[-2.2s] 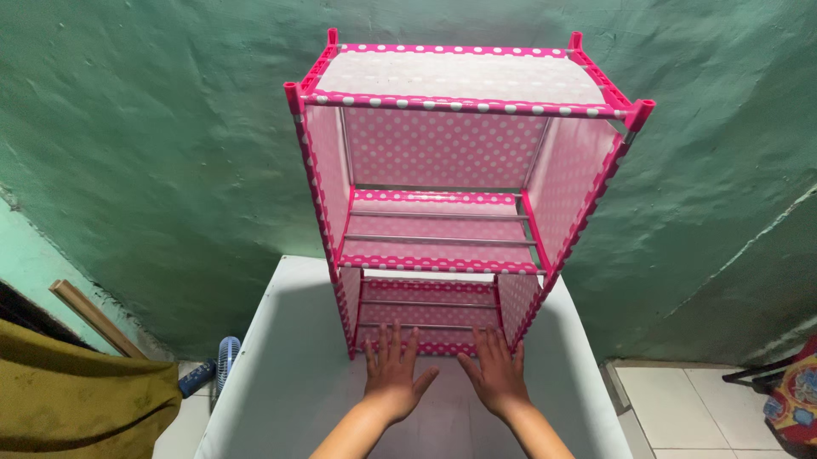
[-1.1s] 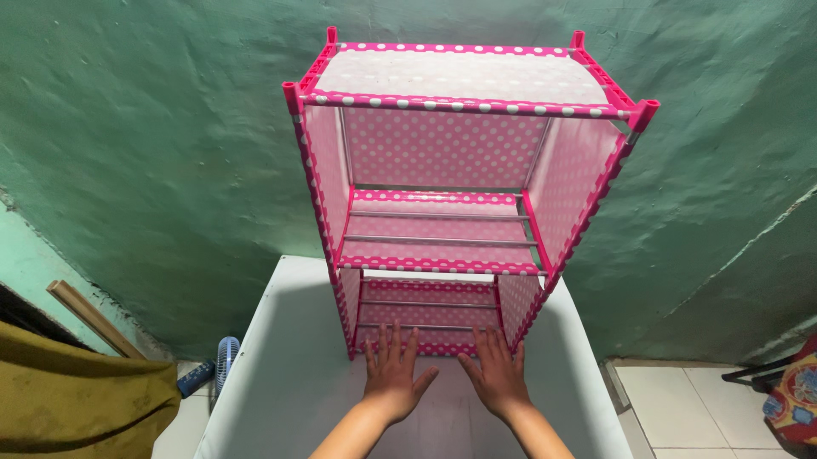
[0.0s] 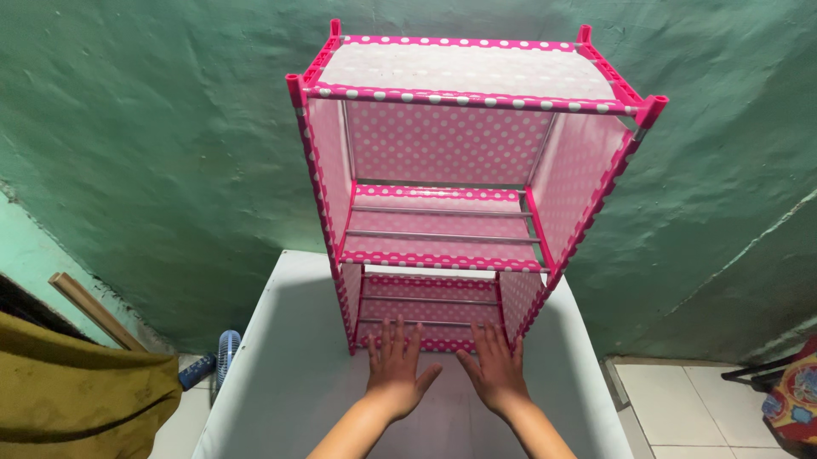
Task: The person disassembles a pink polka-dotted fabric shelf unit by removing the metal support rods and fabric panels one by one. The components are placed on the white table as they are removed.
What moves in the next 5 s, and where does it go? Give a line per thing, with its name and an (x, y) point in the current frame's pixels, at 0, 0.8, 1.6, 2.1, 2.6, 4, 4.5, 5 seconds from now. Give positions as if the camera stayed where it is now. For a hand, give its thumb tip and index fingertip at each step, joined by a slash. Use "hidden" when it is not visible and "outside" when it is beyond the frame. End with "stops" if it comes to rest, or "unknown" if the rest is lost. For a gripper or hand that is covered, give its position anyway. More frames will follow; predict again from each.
pink polka-dot shelf unit: (447, 214) (447, 214) (445, 215) (439, 203) (440, 221) (442, 296) (437, 287) (409, 290)
pink polka-dot fabric panel: (466, 73) (466, 73) (474, 77) (411, 52) (454, 73) (589, 324) (568, 319) (559, 340)
left hand: (440, 368)/(417, 324) (373, 304)/(340, 270) (341, 264)/(332, 248) (335, 279)/(326, 268) (335, 279)/(326, 264) (482, 299)/(494, 275) (473, 318)/(487, 295) (480, 321)/(486, 293)
right hand: (460, 355)/(477, 322) (496, 328)/(510, 305) (556, 267)/(564, 260) (560, 220)/(569, 213) (559, 259)/(569, 252) (460, 417)/(446, 425) (545, 389)/(543, 376) (631, 318)/(611, 316)

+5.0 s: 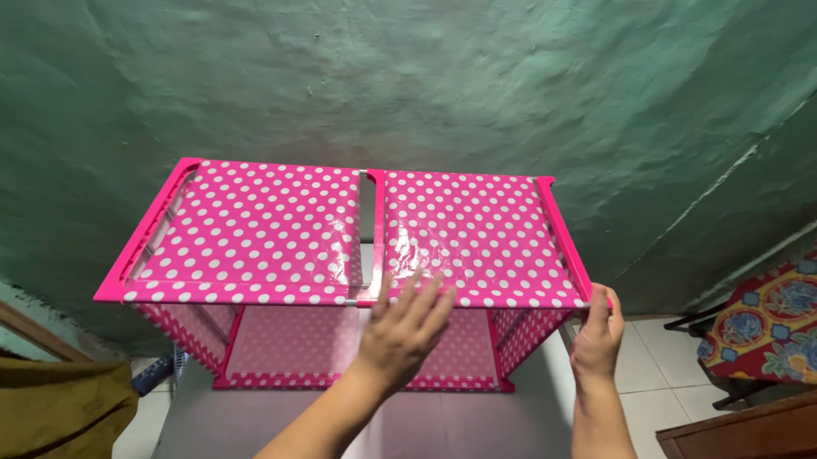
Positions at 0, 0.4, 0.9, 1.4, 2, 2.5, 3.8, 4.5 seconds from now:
pink polka-dot shelf unit: (368, 278) (368, 278) (372, 280) (374, 277) (374, 278) (367, 287) (332, 282) (356, 278)
left hand: (444, 319)/(449, 287) (451, 312)/(463, 290) (454, 318)/(470, 290) (574, 314)/(589, 287) (576, 312)/(592, 286) (587, 365)/(609, 336) (565, 225)/(545, 227) (582, 279)/(552, 277)
right hand: (604, 291)/(583, 288) (605, 294)/(583, 295) (573, 313)/(593, 276) (569, 308)/(571, 299) (575, 312)/(573, 295) (589, 252)/(581, 236) (562, 248)/(543, 236) (572, 280)/(566, 268)

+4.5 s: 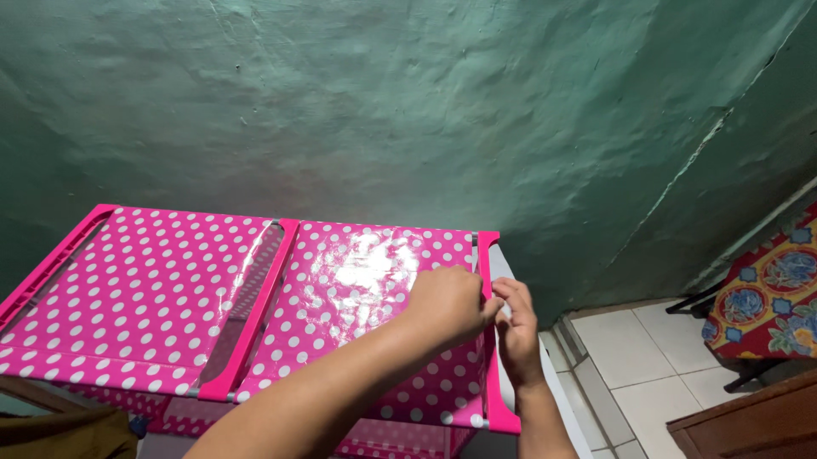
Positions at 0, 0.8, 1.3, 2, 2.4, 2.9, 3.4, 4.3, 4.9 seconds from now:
pink polka-dot shelf unit: (255, 329) (257, 337) (256, 332) (274, 327) (251, 328) (267, 325) (297, 320) (294, 372) (292, 362)
pink polka-dot fabric panel: hidden hidden hidden hidden hidden (464, 373) (484, 353) (467, 393) (462, 368)
silver metal rod: hidden hidden hidden hidden hidden hidden hidden (459, 393) (454, 363)
silver metal rod: hidden hidden hidden hidden hidden hidden hidden (452, 398) (446, 372)
left hand: (497, 303)/(470, 303) (494, 300)/(479, 299) (476, 421)/(482, 390) (500, 375)/(508, 358) (456, 426)/(470, 415) outside/(448, 408) outside/(388, 454) outside outside
right hand: (494, 302)/(492, 287) (485, 301)/(480, 284) (474, 402)/(493, 384) (495, 352)/(496, 345) (493, 373)/(485, 353) (485, 361)/(491, 341) (512, 308)/(512, 291) (480, 287)/(480, 278) (451, 450)/outside

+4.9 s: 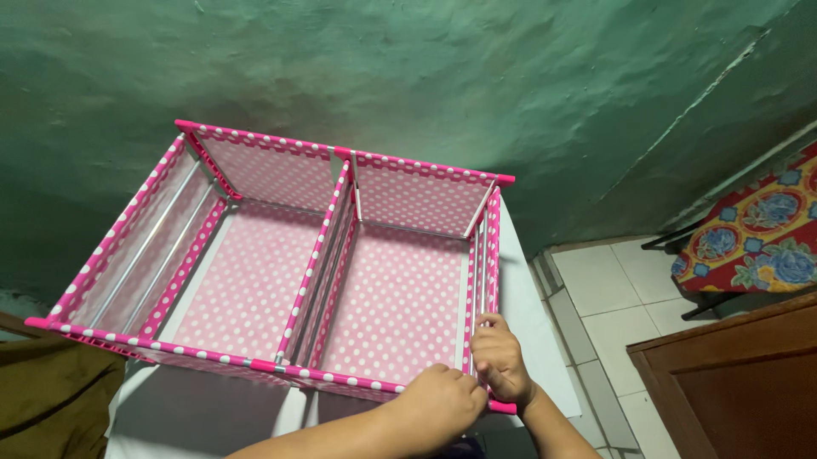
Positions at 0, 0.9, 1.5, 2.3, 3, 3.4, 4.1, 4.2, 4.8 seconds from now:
pink polka-dot shelf unit: (313, 274) (305, 274) (304, 275) (327, 271) (319, 261) (301, 278) (299, 280) (299, 279) (295, 265)
pink polka-dot fabric panel: (490, 287) (498, 278) (489, 289) (510, 277) (500, 212) (465, 196) (467, 249) (468, 243) (464, 175)
silver metal rod: (480, 283) (476, 288) (474, 291) (484, 289) (478, 260) (459, 244) (446, 238) (445, 235) (450, 245)
silver metal rod: (471, 291) (467, 300) (464, 301) (470, 306) (469, 289) (454, 278) (448, 279) (448, 276) (445, 267)
left hand: (470, 414)/(472, 403) (470, 416)/(471, 409) (468, 421)/(464, 411) (485, 196)/(494, 175) (477, 183)/(478, 179) (440, 159)/(441, 159) (431, 166)/(442, 148) (433, 164)/(441, 148) (441, 158)/(446, 151)
right hand: (480, 361)/(488, 372) (511, 338)/(508, 338) (469, 394)/(464, 386) (495, 213)/(509, 215) (491, 189)/(490, 207) (465, 199)/(471, 213) (480, 249)/(501, 239) (474, 233)/(486, 231) (439, 204)/(438, 215)

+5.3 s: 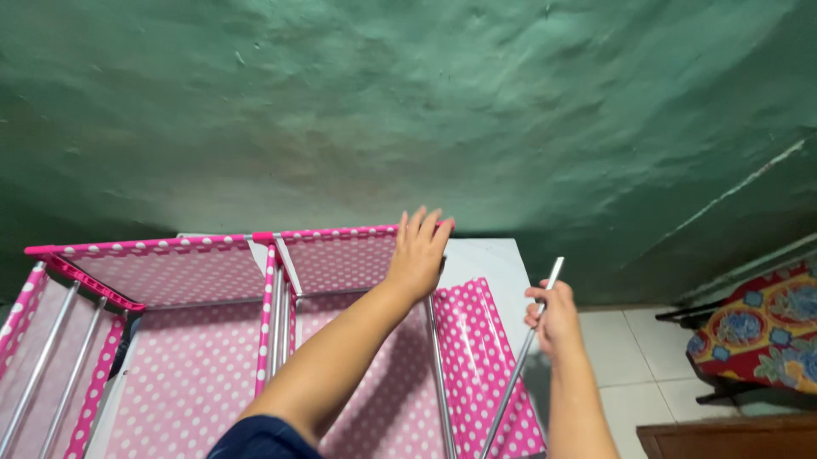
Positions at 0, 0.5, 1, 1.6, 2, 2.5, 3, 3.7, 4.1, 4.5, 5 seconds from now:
pink polka-dot shelf unit: (268, 363) (264, 354) (274, 347) (275, 329) (271, 330) (269, 351) (267, 362) (270, 366) (274, 352) (269, 340) (262, 342)
pink polka-dot fabric panel: (483, 367) (483, 367) (483, 367) (483, 367) (483, 367) (483, 367) (483, 367) (481, 362) (482, 348) (483, 340) (480, 341)
silver metal rod: (521, 360) (533, 357) (469, 364) (465, 366) (465, 366) (465, 366) (465, 366) (471, 369) (465, 307) stops
silver metal rod: (440, 376) (438, 367) (439, 352) (436, 334) (455, 329) (487, 359) (477, 372) (476, 372) (469, 307) stops
left hand: (440, 257)/(449, 222) (447, 381)/(442, 391) (428, 289)/(422, 275) (431, 255)/(430, 249) (431, 253)/(427, 249) (433, 419)/(426, 403) outside outside (427, 341)/(411, 328) (433, 269)/(423, 250) (428, 272)/(420, 262)
right hand: (541, 288)/(540, 284) (542, 286)/(540, 271) (461, 307)/(471, 297) (433, 290)/(429, 299) (454, 295)/(445, 299) (479, 324)/(482, 309) (453, 372)/(471, 338) (465, 379)/(465, 358) (439, 318)/(454, 312) (438, 317)/(445, 319) (425, 339)/(444, 326)

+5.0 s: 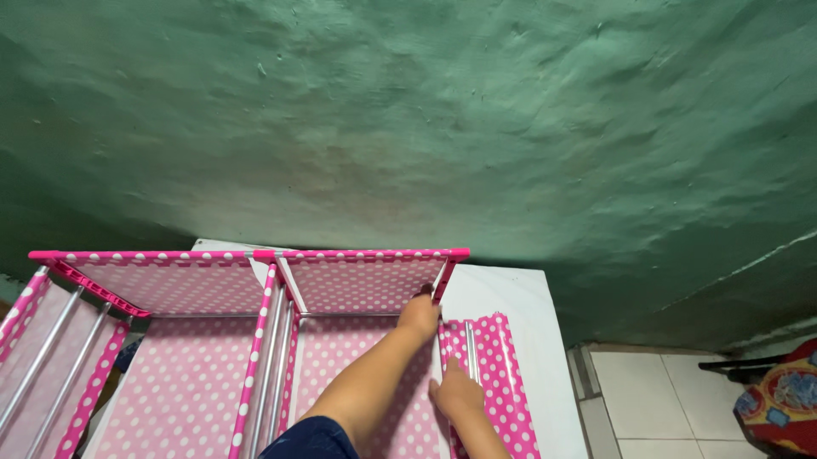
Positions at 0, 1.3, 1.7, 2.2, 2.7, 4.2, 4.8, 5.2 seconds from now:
pink polka-dot shelf unit: (258, 372) (245, 414) stops
silver metal rod: hidden (463, 392) (470, 396) (477, 404) (480, 390) (479, 426) outside outside
left hand: (438, 306)/(431, 295) outside outside outside (469, 446)/(481, 416) (482, 458)/(490, 458) (467, 430)/(474, 432) (450, 435)/(452, 438)
right hand: (432, 381)/(453, 367) (453, 412)/(478, 414) (469, 420)/(492, 411) (496, 453)/(505, 458) outside outside unknown

